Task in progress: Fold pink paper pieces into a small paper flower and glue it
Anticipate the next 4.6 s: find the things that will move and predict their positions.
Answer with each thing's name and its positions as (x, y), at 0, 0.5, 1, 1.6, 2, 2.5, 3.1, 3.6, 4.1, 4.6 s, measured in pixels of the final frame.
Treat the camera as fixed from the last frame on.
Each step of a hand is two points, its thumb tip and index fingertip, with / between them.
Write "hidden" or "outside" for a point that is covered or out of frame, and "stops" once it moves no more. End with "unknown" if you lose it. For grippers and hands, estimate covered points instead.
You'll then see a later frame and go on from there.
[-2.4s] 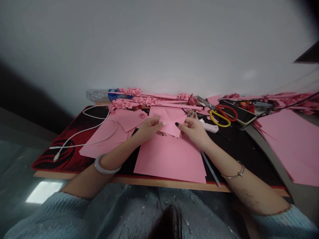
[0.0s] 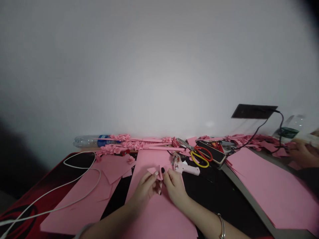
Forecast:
left hand: (159, 173)/(159, 178) (158, 176)/(159, 185) (157, 178)/(162, 178) (157, 174)/(157, 172) (157, 172)/(158, 172) (155, 170)/(157, 172) (159, 175)/(157, 175) (159, 178)/(160, 171) (155, 174)/(153, 167) (157, 174)/(157, 171)
right hand: (163, 171)/(166, 183) (163, 175)/(163, 184) (162, 174)/(161, 183) (160, 173)/(163, 189) (160, 171)/(162, 186) (162, 171)/(163, 170) (162, 170)/(163, 175) (160, 172)/(165, 179) (162, 170)/(167, 176) (158, 175)/(155, 177)

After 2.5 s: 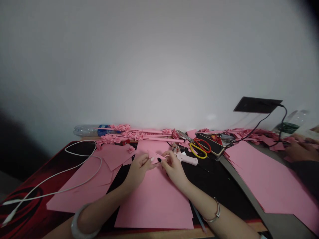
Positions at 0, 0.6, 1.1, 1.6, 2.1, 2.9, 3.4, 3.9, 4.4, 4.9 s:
left hand: (155, 158)/(157, 160) (158, 163)/(157, 163) (158, 166)/(159, 159) (155, 162)/(153, 156) (156, 162)/(157, 159) (155, 160)/(157, 162) (155, 161)/(157, 165) (154, 159)/(153, 166) (159, 165)/(158, 165) (158, 166)/(157, 164)
right hand: (161, 160)/(162, 159) (161, 159)/(162, 163) (160, 160)/(164, 167) (161, 158)/(166, 164) (158, 163)/(154, 165) (156, 166)/(151, 173) (157, 166)/(151, 175) (156, 165)/(154, 166) (161, 160)/(161, 165) (160, 161)/(162, 165)

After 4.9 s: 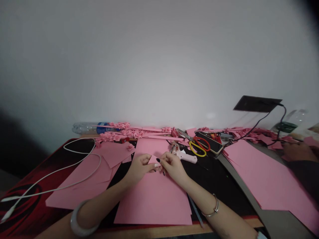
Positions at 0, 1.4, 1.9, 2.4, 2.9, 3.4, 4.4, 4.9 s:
left hand: (157, 164)/(157, 162) (161, 170)/(159, 159) (156, 158)/(153, 154) (155, 159)/(154, 155) (157, 162)/(158, 156) (159, 165)/(158, 157) stops
right hand: (159, 159)/(161, 163) (159, 160)/(162, 170) (160, 158)/(160, 164) (162, 165)/(156, 160) (159, 160)/(161, 163) (159, 159)/(164, 163) stops

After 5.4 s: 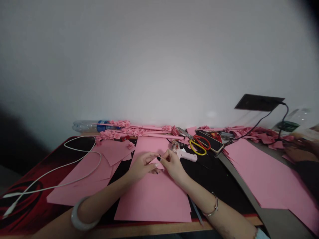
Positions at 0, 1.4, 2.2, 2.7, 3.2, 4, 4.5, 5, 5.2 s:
left hand: (160, 164)/(158, 156) (159, 163)/(157, 153) (160, 165)/(157, 157) (160, 166)/(157, 158) (159, 166)/(157, 165) stops

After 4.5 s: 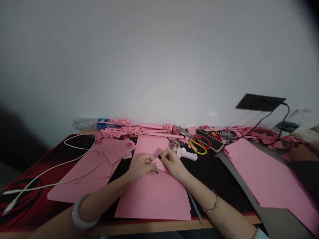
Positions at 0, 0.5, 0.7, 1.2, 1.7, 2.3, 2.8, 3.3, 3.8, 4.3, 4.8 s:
small folded pink paper square: (158, 163) (156, 162) (156, 161) (156, 161) (156, 160) (156, 159) (157, 158) (155, 158) (156, 158) (155, 153) (155, 153)
left hand: (160, 163)/(155, 164) (160, 163)/(155, 163) (160, 163)/(155, 163) (160, 162)/(157, 162) (160, 164)/(162, 159) (160, 163)/(161, 152) (160, 164)/(160, 150) (159, 162)/(157, 159) (157, 157)/(154, 159) (156, 156)/(153, 153) (157, 157)/(155, 152)
right hand: (160, 156)/(163, 159) (160, 157)/(161, 157) (159, 157)/(162, 161) (159, 157)/(164, 164) (160, 155)/(165, 163) (161, 153)/(166, 161) (163, 153)/(165, 160) (160, 156)/(163, 162) (161, 154)/(162, 158) (161, 156)/(162, 157) (166, 153)/(161, 151)

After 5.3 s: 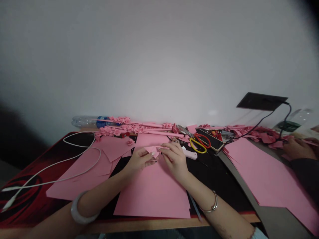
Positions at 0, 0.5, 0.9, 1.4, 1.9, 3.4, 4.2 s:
small folded pink paper square: (154, 151) (152, 151) (151, 151) (150, 150) (152, 151) (156, 158) (152, 155)
left hand: (156, 154)/(157, 150) (154, 153)/(154, 154) (155, 155)/(155, 152) (153, 155)/(153, 154) (156, 155)/(152, 159) (161, 164)/(159, 156) (157, 158)/(155, 152)
right hand: (165, 153)/(158, 150) (162, 157)/(155, 154) (163, 157)/(155, 153) (163, 159)/(152, 151) (165, 155)/(159, 146) (160, 156)/(166, 164) (158, 158)/(160, 160)

